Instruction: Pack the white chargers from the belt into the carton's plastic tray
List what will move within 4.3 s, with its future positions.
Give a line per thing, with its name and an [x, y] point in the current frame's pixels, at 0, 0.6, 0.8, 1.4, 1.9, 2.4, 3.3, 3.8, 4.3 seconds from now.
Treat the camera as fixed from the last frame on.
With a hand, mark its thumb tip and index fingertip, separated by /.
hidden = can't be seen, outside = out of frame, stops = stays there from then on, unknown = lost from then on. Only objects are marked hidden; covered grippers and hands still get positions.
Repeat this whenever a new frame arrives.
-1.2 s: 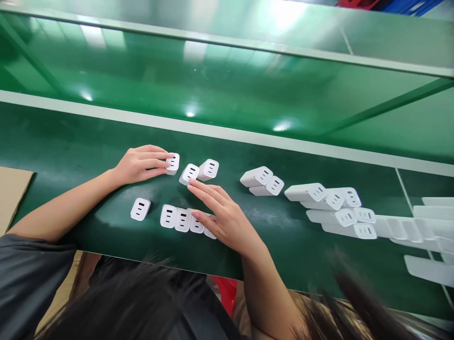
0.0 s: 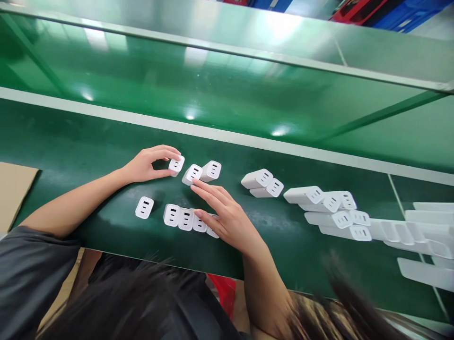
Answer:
white charger shell: [176, 165] [155, 213] [156, 215] hidden hidden [83, 255] hidden hidden hidden
row of white charger shells: [179, 217] [179, 217] [171, 215] [175, 218] [158, 215] [87, 238] outside outside outside
left hand: [174, 173]/[179, 159] [155, 232]/[172, 199] [165, 233]/[169, 202] [178, 235]/[181, 206] [164, 232]/[164, 205] [41, 227]/[97, 225] outside outside outside
right hand: [196, 210]/[190, 189] [184, 235]/[179, 203] [184, 238]/[178, 206] [188, 211]/[181, 199] [205, 209]/[190, 197] [96, 276]/[61, 254] outside outside outside

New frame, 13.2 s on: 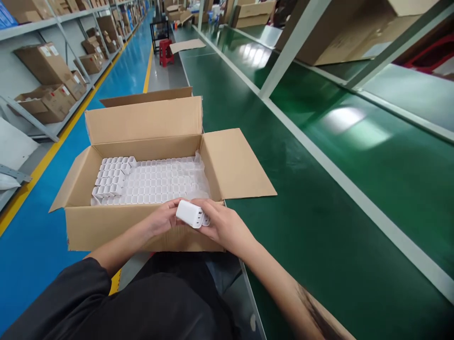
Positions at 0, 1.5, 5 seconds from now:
left hand: [185, 205]/[185, 205] [150, 170]/[149, 161] [152, 170]/[156, 161]
right hand: [193, 221]/[188, 206] [225, 208]/[220, 198] [243, 309]/[230, 288]

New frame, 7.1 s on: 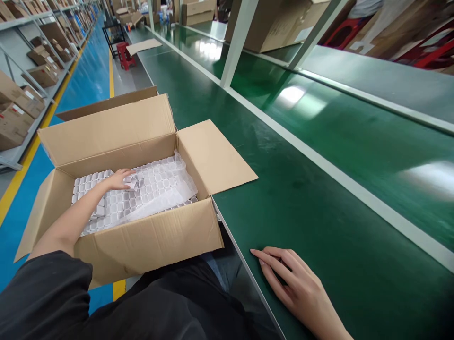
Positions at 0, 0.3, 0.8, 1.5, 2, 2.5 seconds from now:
left hand: [129, 188]/[135, 173] [133, 191]/[141, 178] [124, 183]/[119, 172] [124, 177]/[114, 170] [124, 172]/[112, 168] [122, 178]/[125, 173]
right hand: [265, 260]/[253, 252] [264, 260]/[253, 252] [264, 260]/[253, 252] [265, 260]/[253, 252] [265, 259]/[253, 252] [275, 260]/[257, 253]

